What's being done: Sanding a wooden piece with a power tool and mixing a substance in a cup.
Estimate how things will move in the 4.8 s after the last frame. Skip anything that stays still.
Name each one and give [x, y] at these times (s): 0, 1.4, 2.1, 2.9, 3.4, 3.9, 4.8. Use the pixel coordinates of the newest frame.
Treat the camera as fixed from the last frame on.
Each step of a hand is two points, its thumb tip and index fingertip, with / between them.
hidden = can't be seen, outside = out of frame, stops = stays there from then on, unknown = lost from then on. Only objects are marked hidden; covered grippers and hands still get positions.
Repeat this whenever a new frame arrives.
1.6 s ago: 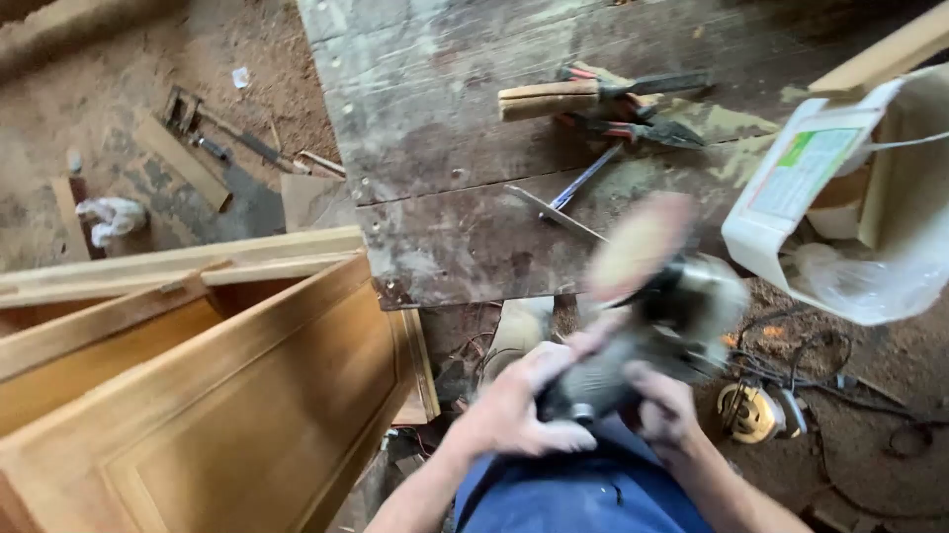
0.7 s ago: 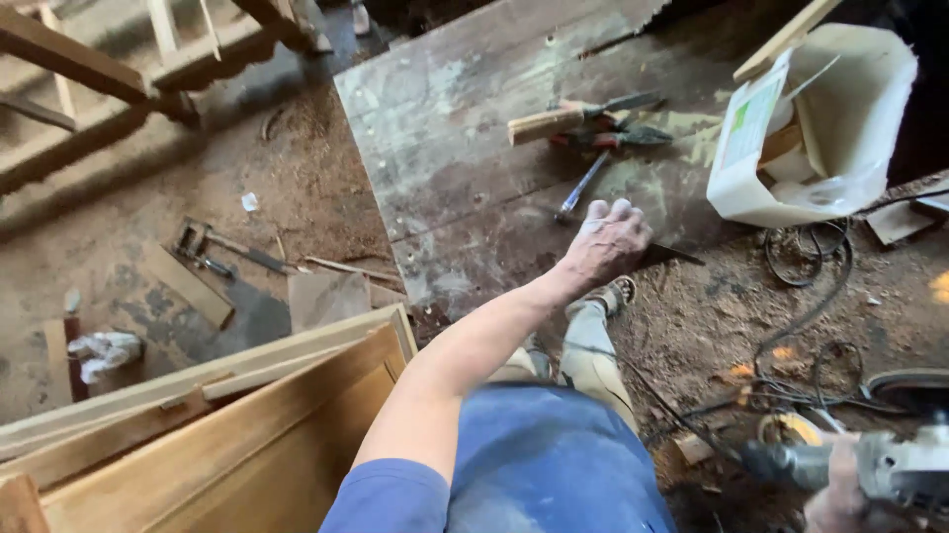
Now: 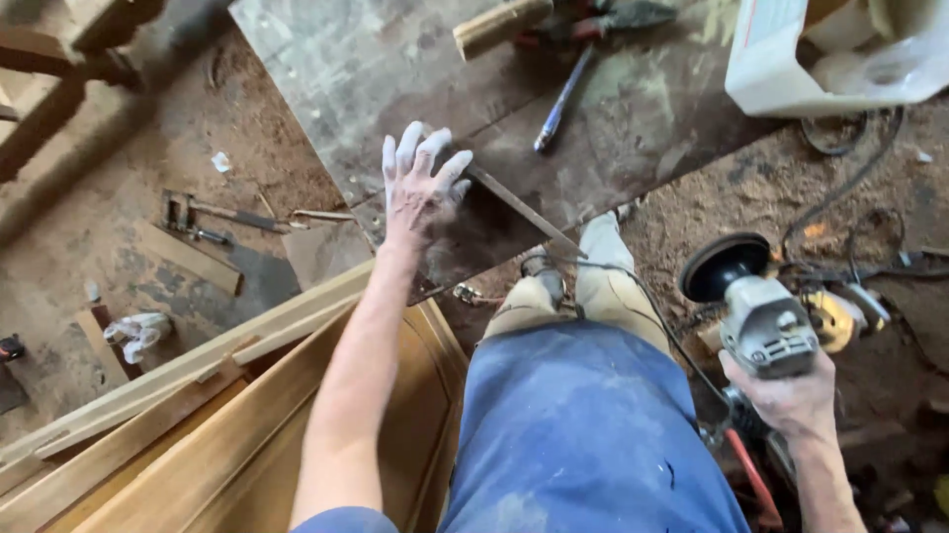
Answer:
gray angle grinder with sanding disc: [764, 333] [706, 316] [708, 296] [524, 304] [549, 270] [546, 260] [555, 245]
thin wooden stick: [507, 198] [592, 210] [472, 259] [470, 272] [468, 267] [461, 269] [454, 266]
left hand: [467, 185]/[469, 159] [547, 212]/[559, 202] [450, 293]/[446, 285] [455, 301]/[454, 292] [454, 301]/[454, 289] [452, 296]/[452, 289] [440, 294]/[443, 281]
right hand: [767, 352]/[761, 325] [705, 316]/[672, 308] [674, 323]/[694, 297] [523, 341]/[550, 286] [547, 318]/[579, 270] [544, 311]/[580, 260] [549, 299]/[589, 254]

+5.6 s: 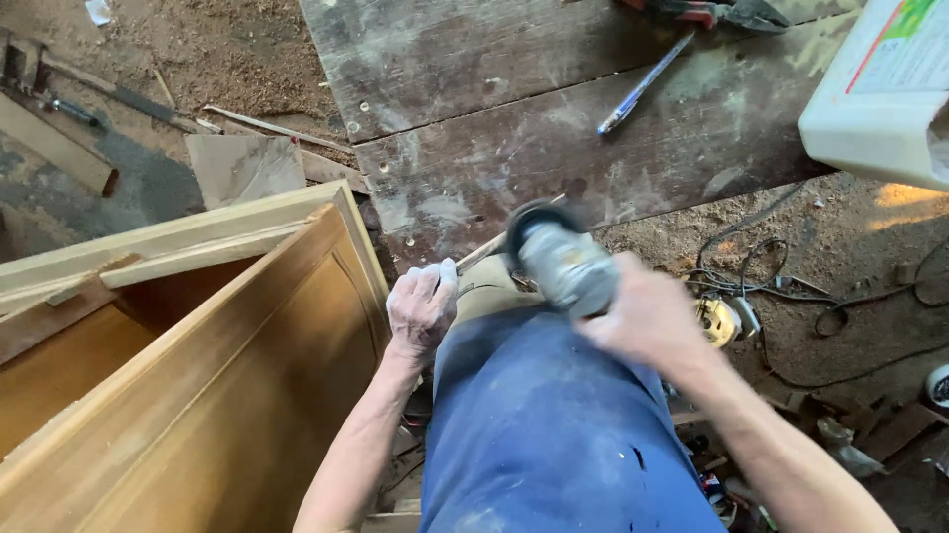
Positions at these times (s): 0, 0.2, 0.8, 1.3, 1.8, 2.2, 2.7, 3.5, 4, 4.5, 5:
gray angle grinder with sanding disc: [572, 271] [607, 257] [601, 264] [606, 265] [617, 252] [634, 248] [631, 244] [613, 250] [565, 299] [553, 299] [612, 258]
left hand: [451, 275]/[453, 263] [450, 277]/[453, 264] [454, 277]/[455, 265] [469, 288]/[464, 277] [468, 291]/[471, 284] [471, 291]/[468, 283] [465, 286]/[464, 282] [467, 284]/[468, 300] [474, 292]/[462, 303] [474, 292]/[459, 298] [477, 292]/[463, 289]
right hand: [566, 325]/[607, 279] [587, 315]/[632, 273] [586, 322]/[624, 280] [596, 323]/[635, 279] [604, 310]/[634, 272] [605, 307]/[650, 267] [608, 300]/[654, 264] [600, 308]/[637, 269] [560, 347]/[594, 297] [565, 345]/[595, 299] [589, 312]/[634, 279]

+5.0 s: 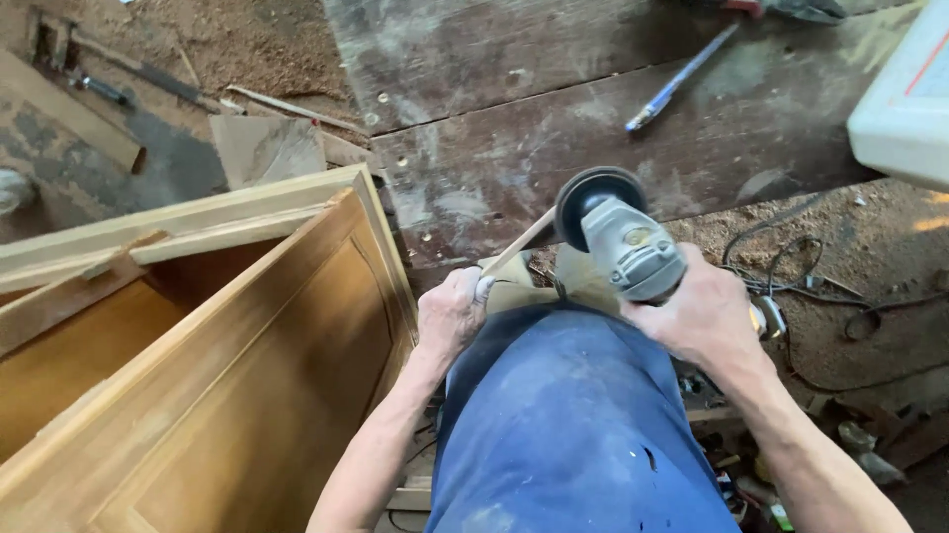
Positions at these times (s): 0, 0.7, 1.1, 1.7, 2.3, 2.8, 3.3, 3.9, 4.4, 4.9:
gray angle grinder with sanding disc: [635, 253] [798, 273] [696, 234] [545, 238] [549, 211] [452, 70] outside hidden hidden hidden
thin wooden stick: [510, 252] [507, 191] [531, 246] [531, 246] [531, 246] [731, 337] outside outside outside hidden
left hand: [493, 282]/[479, 279] [482, 214]/[468, 192] [593, 344]/[597, 330] [476, 335]/[482, 268] [539, 325]/[522, 240] [462, 174]/[410, 112] [601, 93]/[526, 44] outside outside unknown
right hand: [608, 308]/[657, 275] [756, 292]/[771, 242] [700, 251]/[644, 222] [515, 274]/[504, 239] [526, 269]/[519, 235] [602, 307]/[589, 292] outside outside outside outside

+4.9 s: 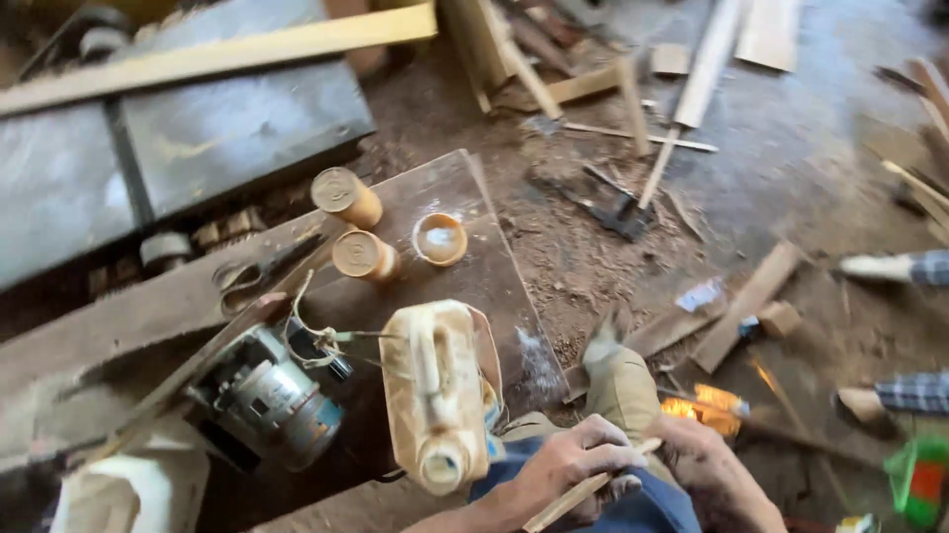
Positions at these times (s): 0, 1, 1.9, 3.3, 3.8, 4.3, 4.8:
thin wooden stick: [590, 486] [437, 128] [414, 174] [399, 168] [403, 162] [422, 167] [426, 169]
open cup of white paste: [439, 238] [438, 233] [441, 202] [449, 224] stops
left hand: [631, 480]/[642, 458] [433, 202]/[431, 199] [437, 223]/[436, 223] [440, 221]/[440, 218] [437, 222]/[436, 219] [449, 218]/[449, 218] [453, 217]/[452, 218]
right hand: [654, 456]/[642, 445] [461, 261]/[417, 220] [447, 197]/[415, 205] [476, 238]/[431, 213] stops

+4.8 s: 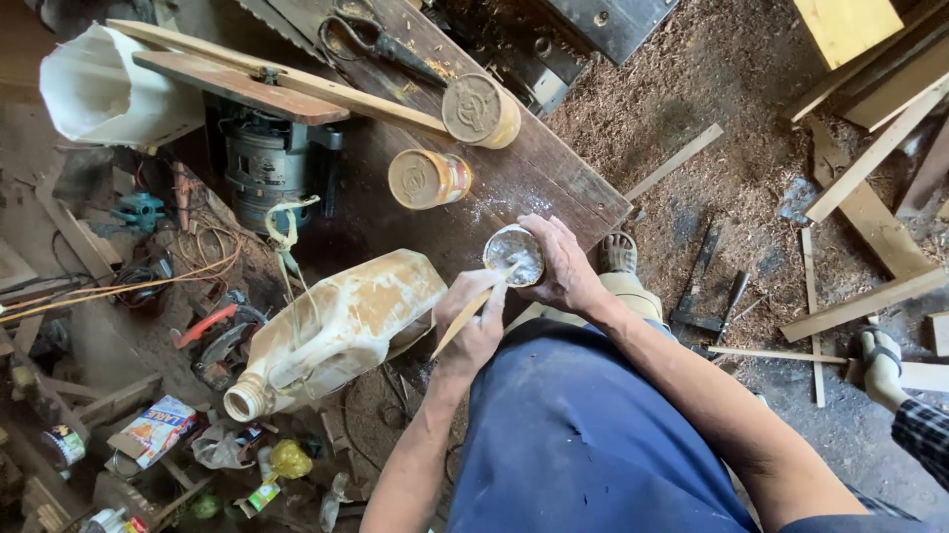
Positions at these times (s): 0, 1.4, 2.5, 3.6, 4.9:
thin wooden stick: [470, 311] [480, 308] [453, 316] [466, 286] outside
open cup of white paste: [515, 256] [513, 256] [514, 256] [514, 256] outside
left hand: [502, 281]/[501, 280] [508, 277]/[509, 273] [503, 283]/[500, 282] [501, 274]/[503, 276] outside
right hand: [514, 294]/[521, 224] [514, 296]/[521, 224] [513, 294]/[523, 224] [514, 290]/[522, 228] outside

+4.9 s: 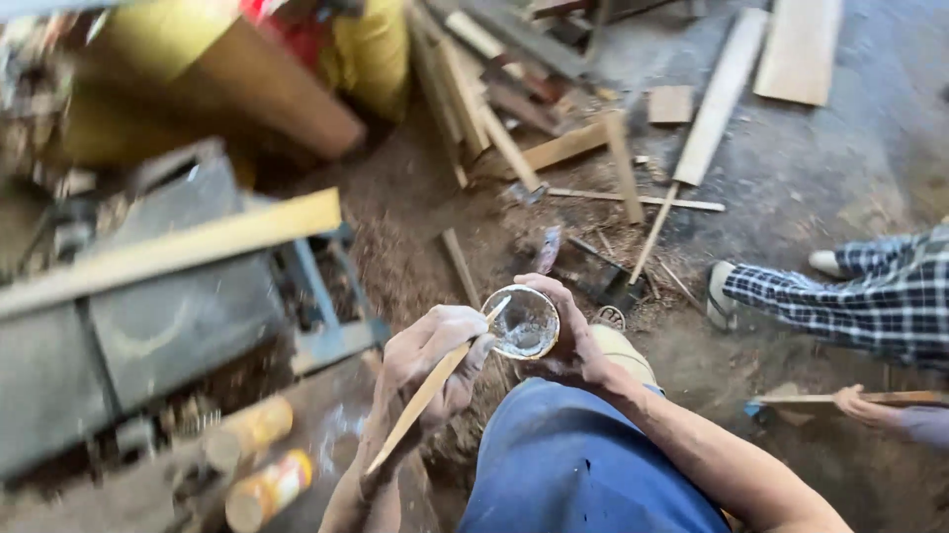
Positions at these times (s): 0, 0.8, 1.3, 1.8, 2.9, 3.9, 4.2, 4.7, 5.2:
thin wooden stick: [433, 385] [759, 106] outside outside outside outside outside outside outside
open cup of white paste: [520, 323] [766, 176] outside outside outside outside outside outside outside
left hand: [485, 339]/[484, 333] [835, 126]/[823, 130] outside outside outside outside outside outside outside
right hand: [519, 366]/[531, 287] [724, 196]/[811, 140] outside outside outside outside outside outside outside

